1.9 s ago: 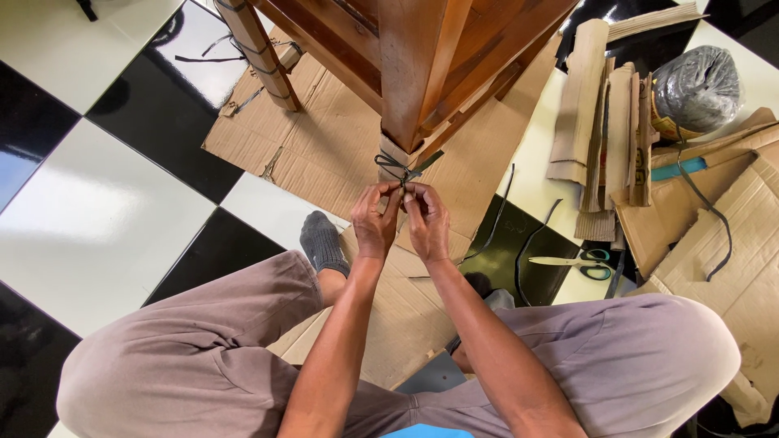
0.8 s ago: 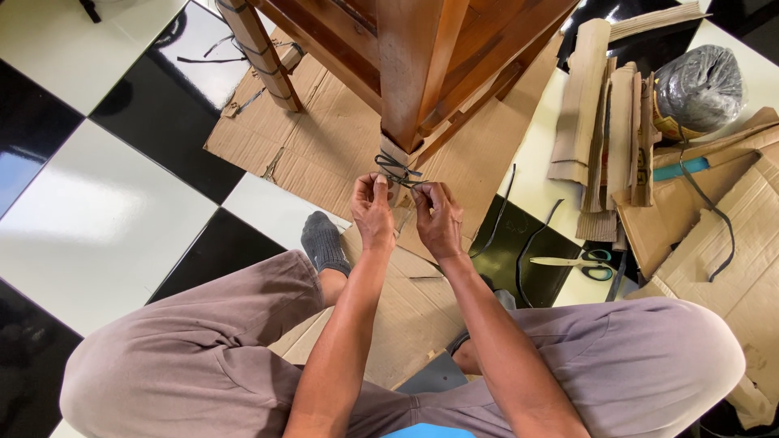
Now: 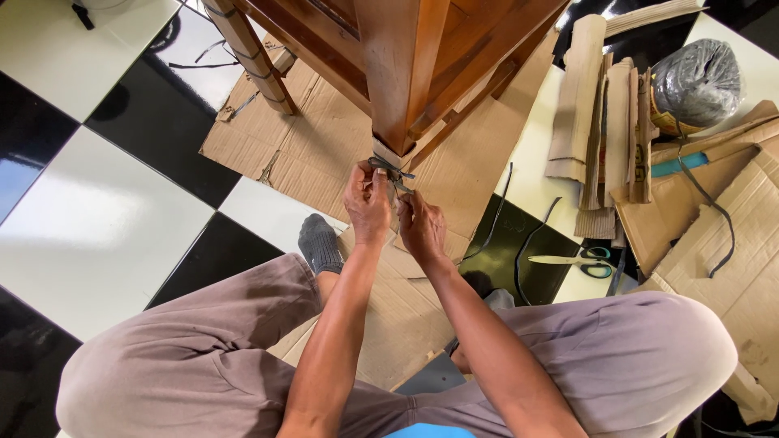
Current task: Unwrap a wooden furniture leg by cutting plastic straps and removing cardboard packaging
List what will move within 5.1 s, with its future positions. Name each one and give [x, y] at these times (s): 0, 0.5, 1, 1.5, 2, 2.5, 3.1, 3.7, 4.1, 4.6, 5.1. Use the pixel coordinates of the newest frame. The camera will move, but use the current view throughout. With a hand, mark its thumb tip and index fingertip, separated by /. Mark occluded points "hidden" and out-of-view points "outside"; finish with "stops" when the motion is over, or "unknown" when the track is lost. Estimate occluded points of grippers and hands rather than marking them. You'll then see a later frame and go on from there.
black plastic strap: [488, 237] [488, 237] [488, 237] [491, 246] [462, 241] [419, 232] [448, 224] [365, 171] [401, 197] [390, 212] [390, 216]
left hand: [379, 168]/[384, 171] [403, 188]/[373, 183] [398, 192]/[389, 195] [393, 216]/[387, 215] [413, 236]/[410, 237] [403, 217]/[402, 223] [367, 166]/[364, 156] [367, 183]/[370, 179] [371, 209]/[370, 210] [394, 214]/[392, 216] [399, 215]/[395, 215]
right hand: [401, 202]/[402, 205] [406, 216]/[406, 215] [450, 266]/[450, 249] [468, 271]/[465, 260] [444, 239]/[444, 242] [421, 239]/[419, 244] [454, 176]/[450, 172] [416, 172]/[419, 178] [419, 211]/[416, 211] [406, 218]/[401, 216] [414, 226]/[410, 216]

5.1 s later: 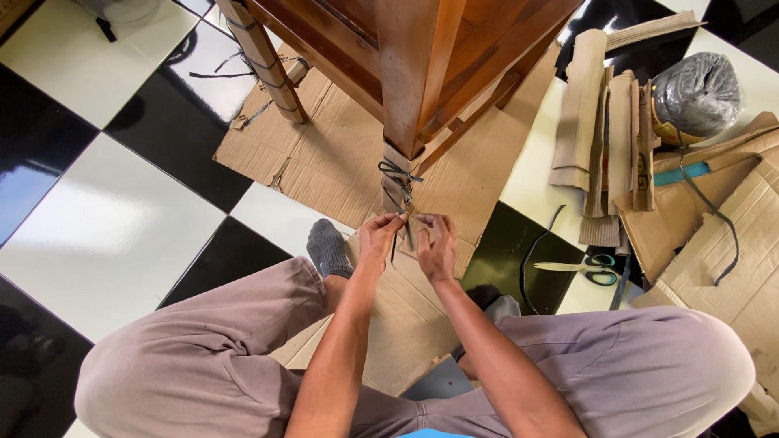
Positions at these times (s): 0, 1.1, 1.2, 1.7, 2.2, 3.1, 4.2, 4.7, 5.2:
black plastic strap: [403, 214] [397, 208] [397, 209] [396, 203] [393, 198] [396, 197] [404, 202] stops
left hand: [406, 217]/[402, 217] [398, 223]/[398, 220] [394, 217]/[393, 219] [373, 195]/[394, 207] [392, 206]/[400, 199] [377, 201]/[375, 202] [399, 216]/[401, 214] [401, 205]/[399, 209] [397, 197]/[394, 208]
right hand: [421, 227]/[418, 218] [407, 223]/[400, 210] [406, 221]/[400, 213] [402, 210]/[401, 213] [398, 212]/[397, 215] [419, 199]/[415, 196] [405, 201]/[399, 198] [403, 207]/[400, 203] [405, 207]/[398, 211]

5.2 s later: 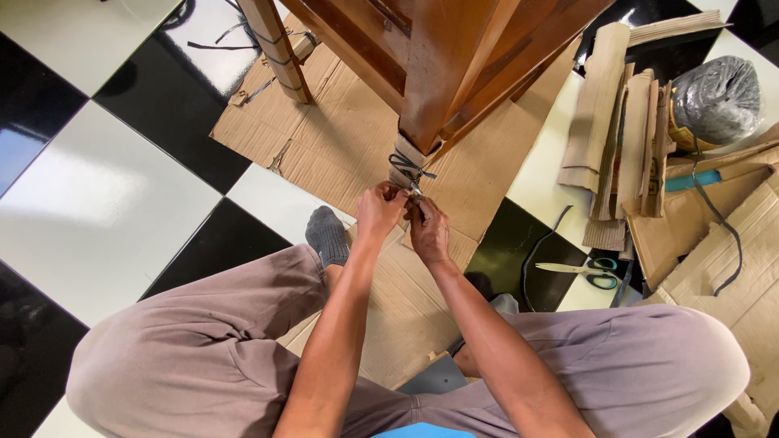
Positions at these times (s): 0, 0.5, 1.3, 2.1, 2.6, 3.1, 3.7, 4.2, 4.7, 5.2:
left hand: [402, 193]/[399, 203] [402, 194]/[400, 200] [403, 199]/[404, 193] [384, 180]/[389, 185] [392, 191]/[393, 197] [399, 199]/[401, 201] [400, 204]/[399, 196] [395, 201]/[395, 191] [393, 201]/[398, 194] [402, 204]/[396, 206]
right hand: [411, 204]/[403, 207] [413, 200]/[416, 202] [407, 201]/[405, 199] [419, 205]/[416, 213] [412, 219]/[408, 223] [408, 227]/[403, 229] [408, 199]/[415, 198] [407, 193]/[415, 199] [412, 203]/[414, 205] [480, 245]/[481, 246]

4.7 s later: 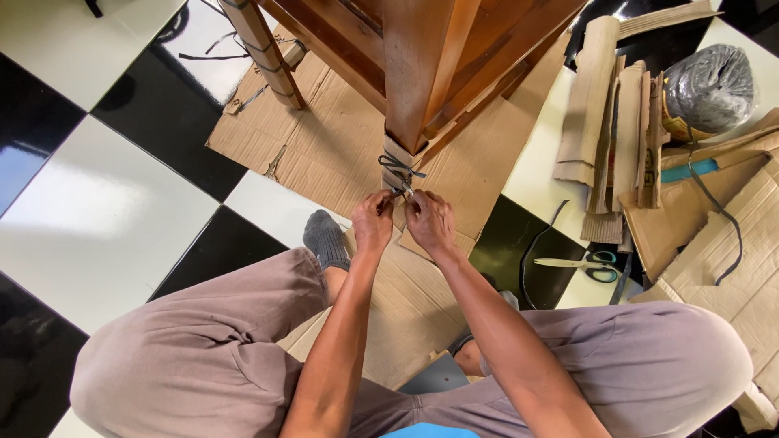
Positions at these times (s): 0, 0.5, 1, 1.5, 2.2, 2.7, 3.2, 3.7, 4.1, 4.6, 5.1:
black plastic strap: [526, 253] [526, 253] [515, 252] [449, 234] [446, 231] [467, 223] [465, 228] [472, 227] [503, 222] [588, 179] [601, 169]
left hand: [390, 204]/[395, 196] [400, 206]/[393, 208] [397, 215]/[389, 216] [438, 226]/[437, 226] [443, 226]/[438, 219] [454, 225]/[447, 216] [448, 205]/[450, 204] [453, 203]/[455, 204] [484, 191]/[472, 196] [541, 132]/[531, 137] [533, 158]/[535, 155]
right hand: [409, 204]/[411, 207] [479, 245]/[480, 245] [502, 260]/[503, 253] [438, 234]/[442, 227] [447, 231]/[447, 225] [452, 215]/[459, 213] [455, 216]/[453, 214] [466, 209]/[457, 215] [483, 205]/[482, 201] [543, 155]/[556, 140] [533, 172]/[546, 163]

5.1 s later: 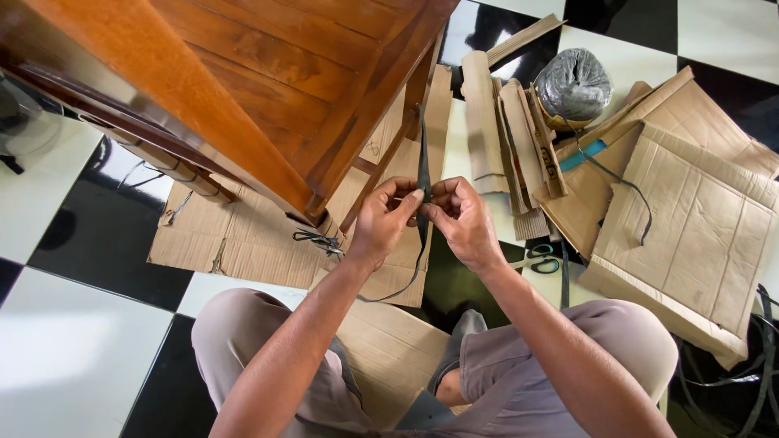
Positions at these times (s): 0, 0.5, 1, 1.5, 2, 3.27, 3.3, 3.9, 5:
black plastic strap: [422, 215] [428, 206] [430, 207] [429, 209] [429, 210] [434, 208] [434, 208] [429, 213] [399, 211]
left hand: [419, 193]/[422, 188] [426, 191]/[426, 184] [424, 194]/[426, 183] [444, 208]/[432, 196] [424, 199]/[413, 186] [420, 201]/[412, 186] [420, 200]/[412, 185] [428, 196]/[426, 193] [405, 177]/[402, 187]
right hand: [420, 207]/[432, 194] [437, 200]/[442, 195] [436, 203]/[437, 199] [434, 213]/[434, 202] [438, 215]/[434, 196] [451, 208]/[443, 201] [452, 207]/[445, 200] [432, 212]/[432, 204] [428, 263]/[427, 261]

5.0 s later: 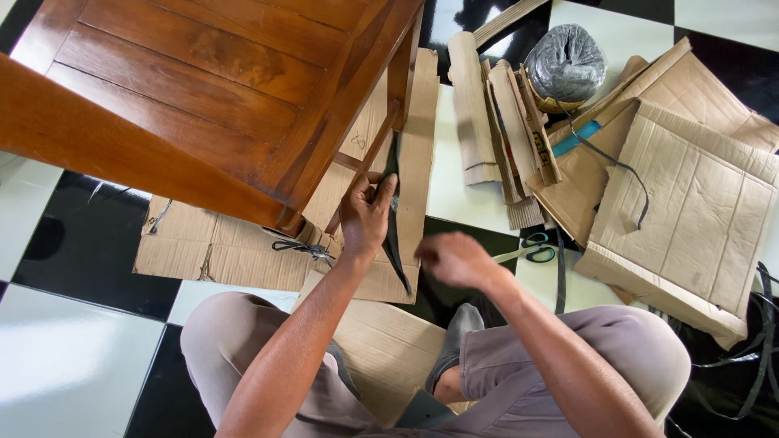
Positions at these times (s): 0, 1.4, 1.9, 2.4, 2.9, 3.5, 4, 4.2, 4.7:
black plastic strap: [389, 213] [417, 216] [415, 216] [425, 208] [428, 203] [465, 210] [478, 223] [490, 229] [561, 233]
left hand: [393, 178]/[390, 187] [418, 197]/[416, 197] [415, 195]/[414, 188] [423, 212]/[417, 193] [423, 208]/[413, 187] [374, 207]/[379, 188] [350, 230]/[342, 232] [346, 227]/[340, 231] [385, 207]/[383, 209]
right hand: [423, 263]/[422, 261] [428, 207]/[425, 212] [427, 210]/[426, 219] [431, 208]/[431, 216] [437, 210]/[437, 214] [559, 199]/[558, 198] [620, 210]/[620, 210] [641, 218]/[640, 219] [581, 211]/[590, 215]

